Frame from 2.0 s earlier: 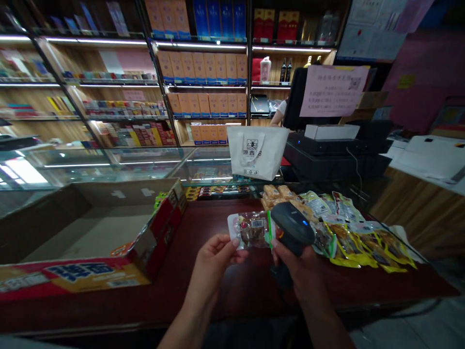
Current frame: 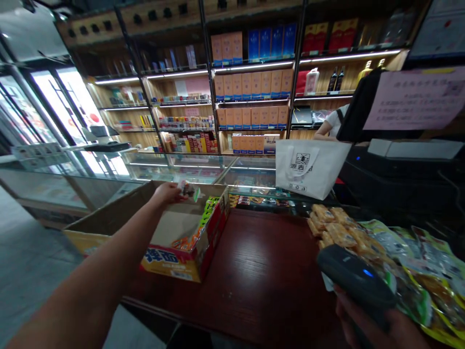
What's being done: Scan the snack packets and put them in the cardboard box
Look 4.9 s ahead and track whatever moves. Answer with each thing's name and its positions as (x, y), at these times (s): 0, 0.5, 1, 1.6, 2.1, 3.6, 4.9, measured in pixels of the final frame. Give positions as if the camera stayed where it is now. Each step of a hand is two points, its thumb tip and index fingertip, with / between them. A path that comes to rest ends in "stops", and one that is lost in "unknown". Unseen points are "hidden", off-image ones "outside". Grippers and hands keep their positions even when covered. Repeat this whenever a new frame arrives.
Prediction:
dark gray barcode scanner: hidden hidden (414, 284) outside outside (366, 274) (335, 261)
clear snack packet with green edge: (188, 191) (195, 199) (201, 205) stops
clear snack packet with green edge: hidden hidden hidden (362, 259) (380, 260) (285, 232) (220, 183)

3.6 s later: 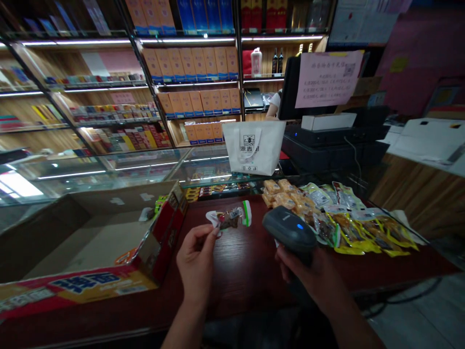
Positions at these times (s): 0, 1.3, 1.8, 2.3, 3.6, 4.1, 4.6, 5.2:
dark gray barcode scanner: (290, 233) (271, 230) (281, 227) (287, 228) (346, 225) (292, 228) (272, 234) (263, 233)
clear snack packet with green edge: (230, 217) (144, 184) (141, 204) (138, 216) (149, 212) stops
clear snack packet with green edge: hidden hidden hidden hidden (287, 226) (256, 235) (224, 216) (220, 214)
left hand: (217, 231)/(214, 231) (134, 194)/(131, 195) unknown
right hand: (275, 247)/(280, 264) (258, 245)/(262, 254) (268, 241)/(277, 265) (272, 241)/(277, 258) (326, 234)/(327, 239) (278, 243)/(282, 249) (259, 248)/(267, 262) (251, 247)/(261, 261)

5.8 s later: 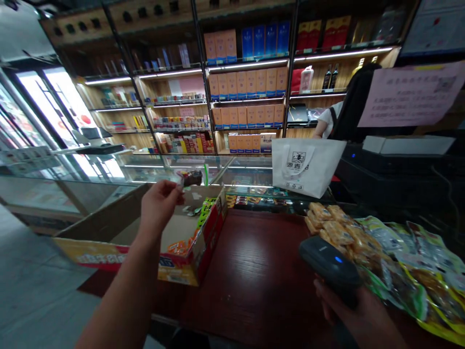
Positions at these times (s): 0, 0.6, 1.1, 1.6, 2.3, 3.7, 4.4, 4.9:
dark gray barcode scanner: (331, 266) (366, 262) (401, 258) outside (464, 289) (336, 272) (345, 272) (366, 273)
clear snack packet with green edge: (190, 177) (188, 207) (196, 204) (196, 204) (196, 204) (196, 204) (196, 204) hidden
clear snack packet with green edge: hidden hidden (339, 266) (339, 266) (337, 262) (280, 234) (226, 206) (181, 213)
left hand: (185, 190)/(180, 191) (192, 195)/(189, 196) (207, 174)/(204, 175) (346, 260)/(330, 266) (345, 272)/(331, 272) (276, 247)/(272, 244) (220, 218)/(217, 216) (181, 208)/(177, 209)

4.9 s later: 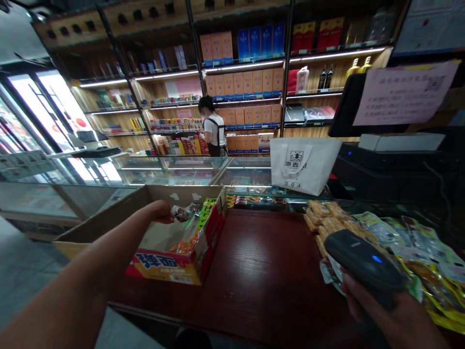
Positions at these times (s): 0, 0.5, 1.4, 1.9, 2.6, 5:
dark gray barcode scanner: (364, 265) (367, 267) outside outside (372, 261) (357, 267)
clear snack packet with green edge: (182, 213) (189, 215) (206, 220) (206, 220) (206, 220) hidden
clear snack packet with green edge: hidden hidden (353, 262) (354, 265) (321, 262) (184, 226)
right hand: (347, 281)/(351, 309) (349, 281)/(356, 314) outside/(454, 288) outside/(453, 292) (350, 273)/(353, 282) (339, 279)/(340, 292)

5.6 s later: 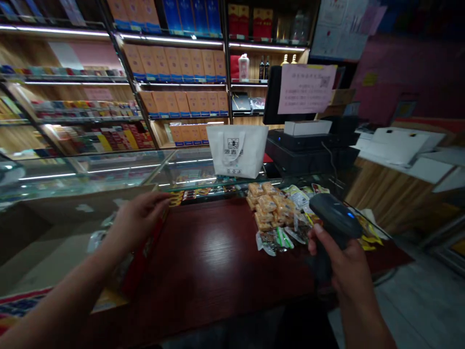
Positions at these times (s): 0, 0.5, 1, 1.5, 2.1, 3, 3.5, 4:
dark gray barcode scanner: (335, 220) (351, 225) (326, 226) (282, 230) (277, 235) (274, 238) (251, 253) (246, 254)
clear snack packet with green edge: (271, 238) (272, 236) (265, 238) (255, 269) (245, 276) (220, 251) (199, 241) (192, 241)
left hand: (169, 206)/(171, 201) (266, 240)/(259, 238) (265, 248)/(253, 243) (252, 278)/(245, 268) (239, 253)/(241, 257) (218, 255)/(220, 251) (198, 248)/(199, 247) (194, 250)/(195, 250)
right hand: (312, 225)/(313, 228) (327, 230)/(325, 233) (307, 233)/(306, 236) (267, 247)/(274, 245) (262, 251)/(266, 256) (259, 252)/(260, 256) (237, 270)/(244, 284) (235, 270)/(242, 289)

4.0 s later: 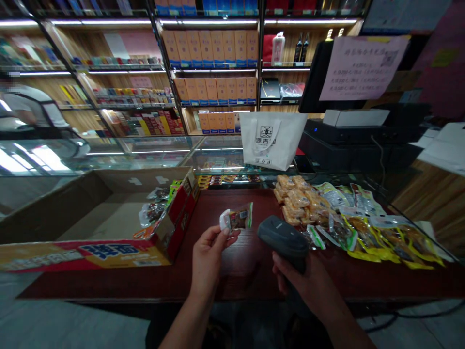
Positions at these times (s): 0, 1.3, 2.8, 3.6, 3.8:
dark gray barcode scanner: (283, 241) (326, 236) (325, 229) (293, 242) (294, 241)
clear snack packet with green edge: (237, 219) (149, 199) hidden hidden hidden
clear snack packet with green edge: (314, 238) (314, 238) (288, 240) (248, 220) (248, 220)
left hand: (232, 228)/(231, 229) (149, 177)/(148, 178) (283, 249)/(277, 247) (242, 230)/(241, 232) (240, 230)/(241, 234)
right hand: (273, 254)/(277, 273) (310, 247)/(310, 266) (310, 240)/(314, 244) (280, 259)/(285, 273) (280, 257)/(285, 273)

